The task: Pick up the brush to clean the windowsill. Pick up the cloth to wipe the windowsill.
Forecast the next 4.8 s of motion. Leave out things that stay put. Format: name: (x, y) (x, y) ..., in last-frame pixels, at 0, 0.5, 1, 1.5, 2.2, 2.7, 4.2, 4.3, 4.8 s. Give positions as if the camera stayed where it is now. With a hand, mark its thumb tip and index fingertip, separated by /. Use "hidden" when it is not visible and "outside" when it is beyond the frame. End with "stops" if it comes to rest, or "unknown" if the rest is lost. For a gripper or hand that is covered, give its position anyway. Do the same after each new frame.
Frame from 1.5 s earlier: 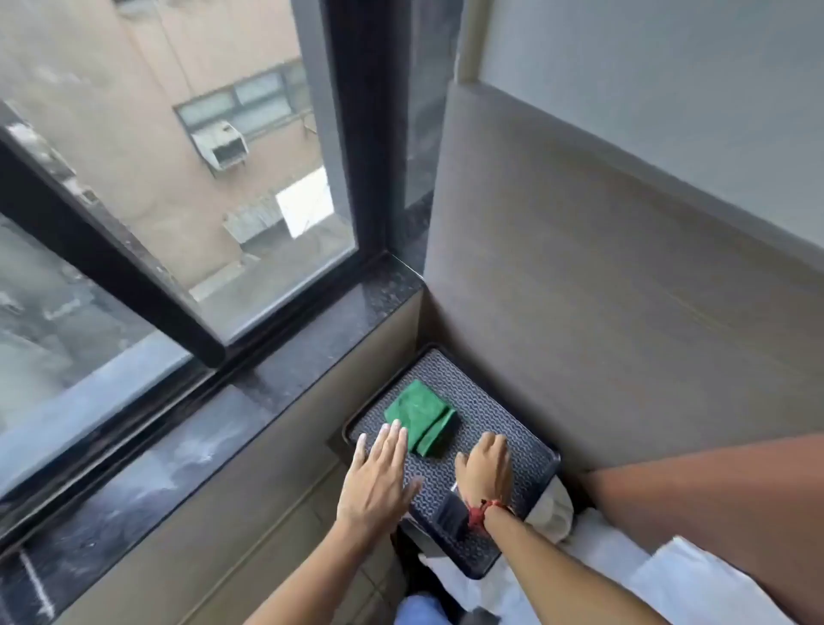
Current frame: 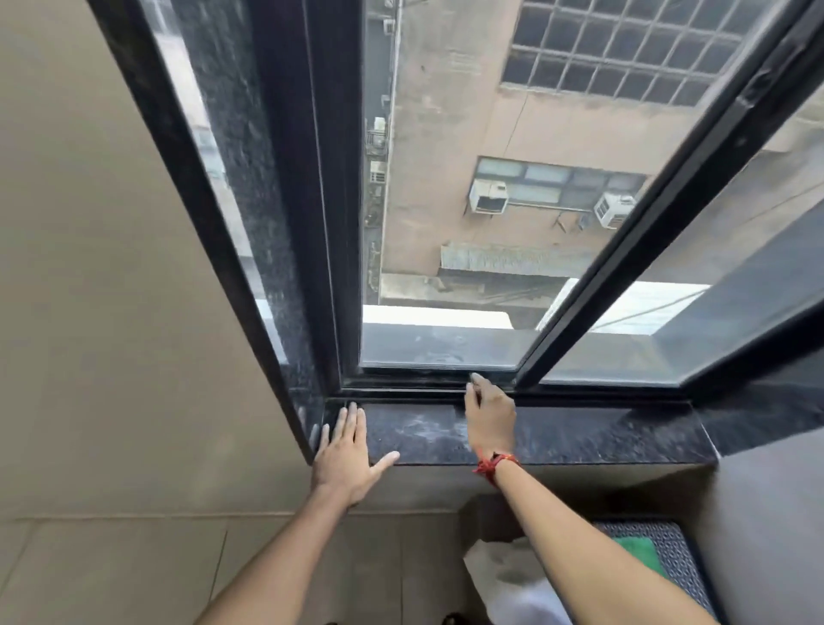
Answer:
black paintbrush: hidden (429, 383) (420, 390) (481, 389) (596, 428) (607, 429) stops
green cloth: (640, 555) (640, 555) (640, 555) (640, 555) (640, 555) (640, 555) (486, 388) (488, 392) (415, 390)
left hand: (398, 448)/(357, 406) (396, 449)/(358, 406) (400, 452)/(360, 407) (401, 452)/(360, 406) (569, 458)/(550, 409) (615, 483)/(601, 439) (379, 438)/(361, 408) stops
right hand: (474, 385)/(473, 375) (430, 380)/(422, 379) (421, 386)/(415, 381) (490, 386)/(479, 384) (622, 429)/(638, 433) (672, 469)/(677, 480) (491, 408)/(490, 384) (480, 411)/(484, 381) (409, 408)/(406, 390)

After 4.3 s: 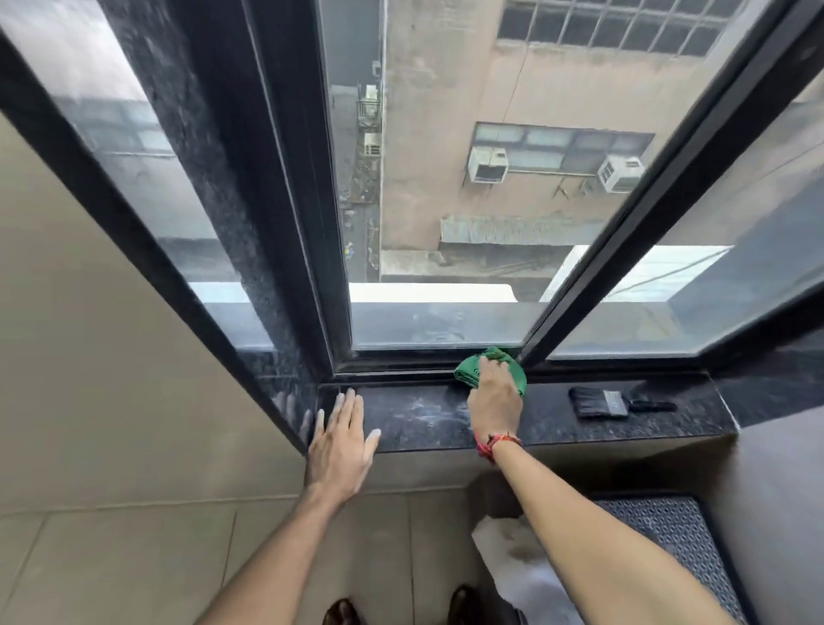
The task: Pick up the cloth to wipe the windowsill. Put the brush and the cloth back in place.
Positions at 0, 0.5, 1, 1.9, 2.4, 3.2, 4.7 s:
green cloth: (491, 371) (412, 371) (403, 371) (408, 411) (403, 427) (540, 437) (673, 556)
left hand: (376, 429)/(355, 396) (372, 428)/(357, 394) (378, 432)/(354, 394) (360, 429)/(356, 394) (358, 435)/(358, 396) (417, 441)/(414, 422) (623, 416)/(612, 393)
right hand: (483, 391)/(486, 359) (406, 392)/(403, 373) (433, 398)/(403, 357) (390, 436)/(399, 391) (394, 466)/(389, 420) (558, 465)/(532, 428) (666, 414)/(653, 416)

